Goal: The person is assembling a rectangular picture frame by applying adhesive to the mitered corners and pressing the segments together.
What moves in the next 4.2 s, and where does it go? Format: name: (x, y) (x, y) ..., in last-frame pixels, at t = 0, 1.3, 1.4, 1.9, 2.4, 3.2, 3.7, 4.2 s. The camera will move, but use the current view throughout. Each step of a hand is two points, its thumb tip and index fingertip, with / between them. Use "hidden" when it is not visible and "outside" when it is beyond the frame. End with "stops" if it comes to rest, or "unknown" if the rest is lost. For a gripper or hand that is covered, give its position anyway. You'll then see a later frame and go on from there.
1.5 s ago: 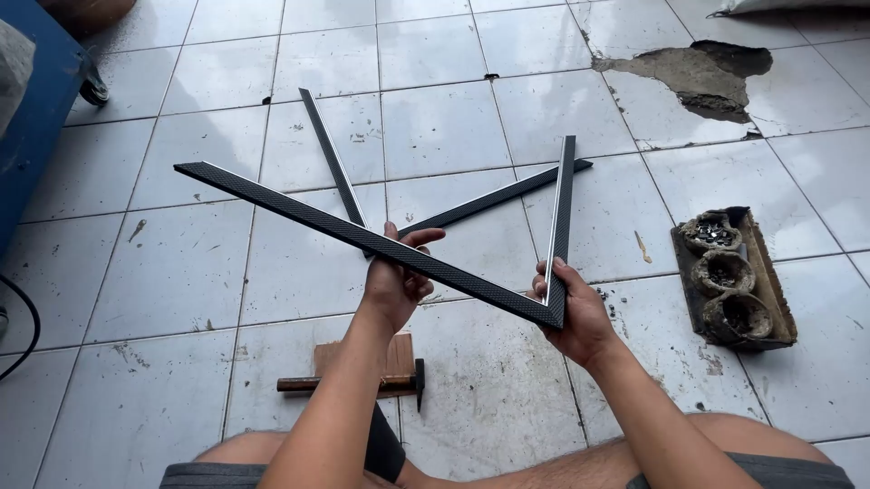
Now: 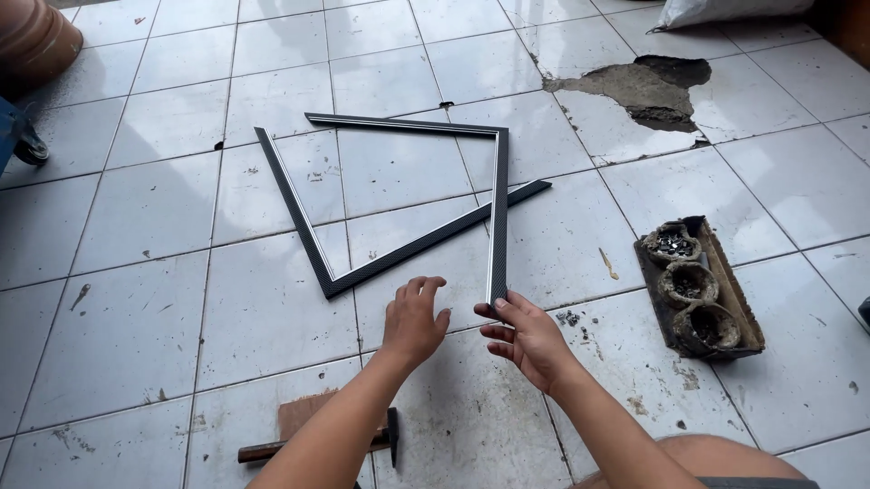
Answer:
black L-shaped frame half: (502, 132) (506, 143) (501, 142) (498, 140) (500, 148) (480, 164) stops
black L-shaped frame half: (330, 288) (246, 309) (245, 306) (185, 283) (186, 324) (184, 343) stops
left hand: (444, 312)/(442, 284) (440, 371)/(447, 325) (441, 381)/(440, 326) (406, 376)/(373, 331) (451, 376)/(442, 359) (456, 388)/(454, 367) stops
right hand: (496, 301)/(487, 294) (478, 322)/(466, 303) (480, 319)/(468, 304) (471, 339)/(459, 327) (469, 345)/(480, 343) (461, 358)/(471, 377) (466, 359)/(479, 385) (466, 356)/(479, 380)

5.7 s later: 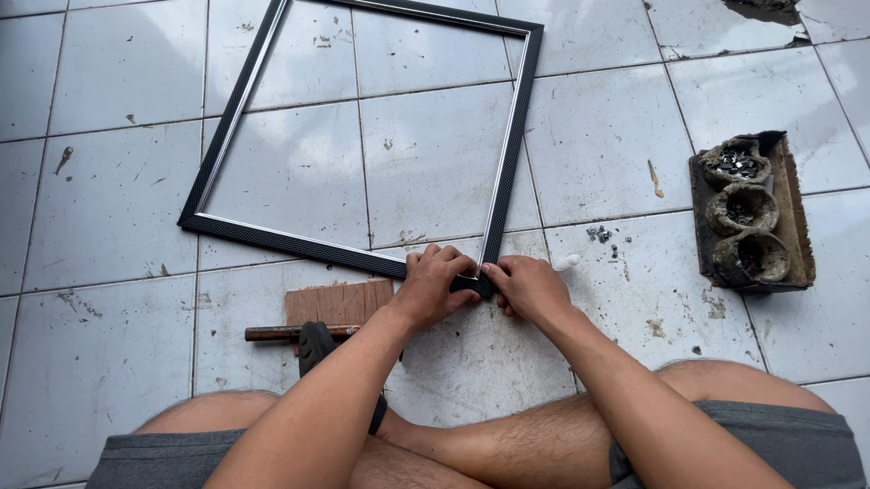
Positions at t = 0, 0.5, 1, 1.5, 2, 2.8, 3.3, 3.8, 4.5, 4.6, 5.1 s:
small white glue bottle: (568, 261) (568, 261) (568, 261) (568, 261) (568, 261) (568, 261) (568, 261) (568, 261) (568, 261) (568, 261) (556, 275)
left hand: (475, 295)/(475, 274) (477, 301)/(475, 276) (479, 303)/(482, 267) (477, 303)/(498, 264) (476, 302)/(496, 275) stops
right hand: (484, 265)/(492, 291) (483, 269)/(493, 292) (486, 270)/(492, 291) (481, 283)/(493, 301) (486, 288)/(491, 307) (486, 290)/(485, 308) (488, 294)/(487, 311) (491, 295)/(488, 315) (602, 277)/(600, 238) (591, 287)/(584, 235) (544, 282)/(536, 275)

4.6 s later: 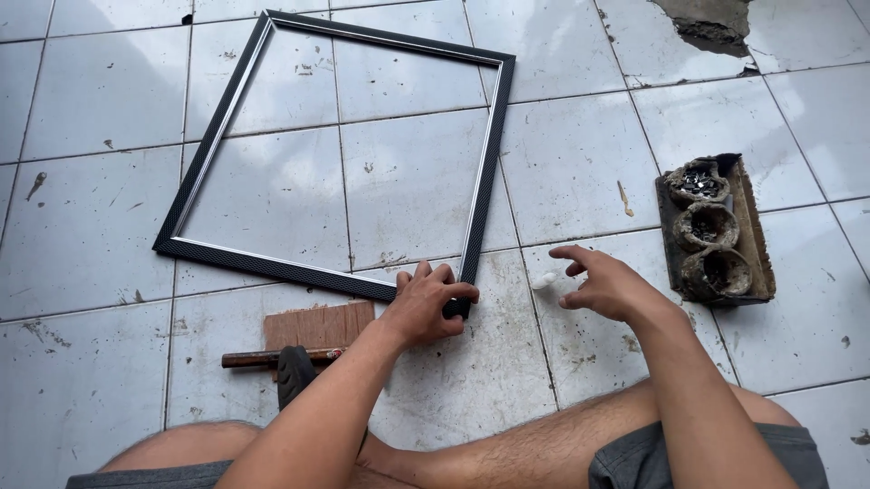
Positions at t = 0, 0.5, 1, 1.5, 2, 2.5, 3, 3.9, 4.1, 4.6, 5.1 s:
small white glue bottle: (544, 281) (531, 293) (489, 324) (492, 320) (488, 323) (501, 320) (489, 323) (486, 323) (486, 324) (486, 324) (492, 319)
right hand: (565, 304)/(557, 254) (521, 300)/(513, 294) (482, 336)/(476, 337) (482, 333)/(475, 333) (479, 337)/(472, 336) (490, 336)/(513, 345) (486, 338)/(506, 343) (486, 337)/(502, 346) (485, 335)/(500, 345) (484, 338)/(499, 347) (491, 332)/(502, 339)

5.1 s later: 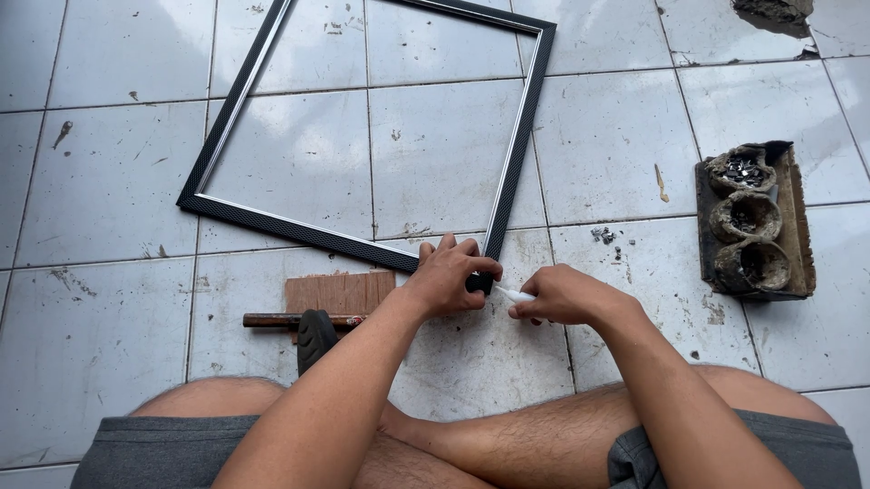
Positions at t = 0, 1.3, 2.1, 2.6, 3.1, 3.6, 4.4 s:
black L-shaped frame half: (549, 29) (554, 27) (555, 26) (553, 27) (554, 26) (560, 24) (635, 57)
black L-shaped frame half: (186, 201) (189, 199) (191, 199) (189, 201) (187, 199) (191, 201) (238, 61)
small white glue bottle: (518, 296) (583, 236) stops
left hand: (480, 294)/(497, 280) (475, 295)/(500, 279) (486, 294)/(494, 287) (499, 285)/(498, 283) (499, 247)/(496, 258) (456, 253)/(413, 265) (412, 228)/(404, 191)
right hand: (516, 309)/(526, 318) (490, 290)/(512, 313) (522, 300)/(536, 322) (519, 294)/(544, 318) (515, 291)/(544, 312) (517, 273)/(525, 283) (508, 264)/(509, 269)

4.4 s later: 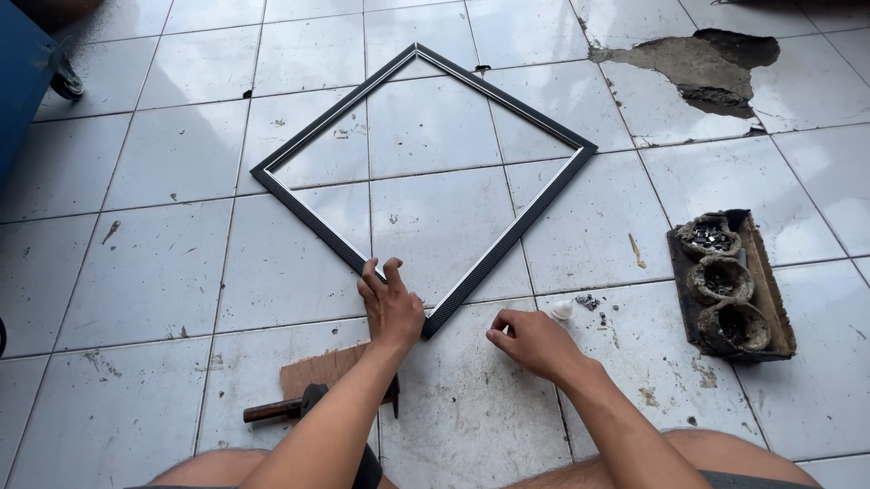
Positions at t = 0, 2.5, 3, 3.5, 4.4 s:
black L-shaped frame half: (589, 149) (367, 256) (263, 273) (176, 291) (202, 300)
black L-shaped frame half: (260, 171) (297, 45) (405, 35) (481, 69) (484, 106)
left hand: (408, 301)/(399, 268) (471, 111)/(455, 99) (493, 188)/(493, 175) (484, 307)/(483, 300) (472, 335)/(466, 309)

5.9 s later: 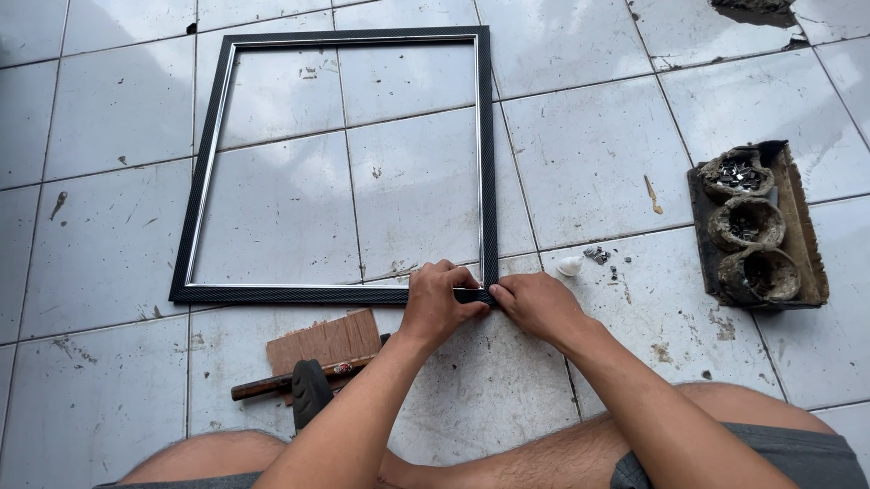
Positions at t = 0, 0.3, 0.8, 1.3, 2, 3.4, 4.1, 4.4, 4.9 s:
small white glue bottle: (570, 265) (570, 265) (570, 265) (570, 265) (544, 287) (518, 312) (519, 312) (519, 312) (551, 292)
left hand: (481, 305)/(475, 290) (485, 305)/(476, 286) (485, 309)/(500, 278) (486, 311)/(500, 292) stops
right hand: (491, 284)/(507, 308) (490, 284)/(506, 308) (494, 291)/(506, 309) (622, 240)/(616, 242) (540, 300)/(540, 302) (518, 325)/(530, 334) (519, 326)/(534, 337) (519, 326)/(532, 338) (557, 304)/(551, 300)

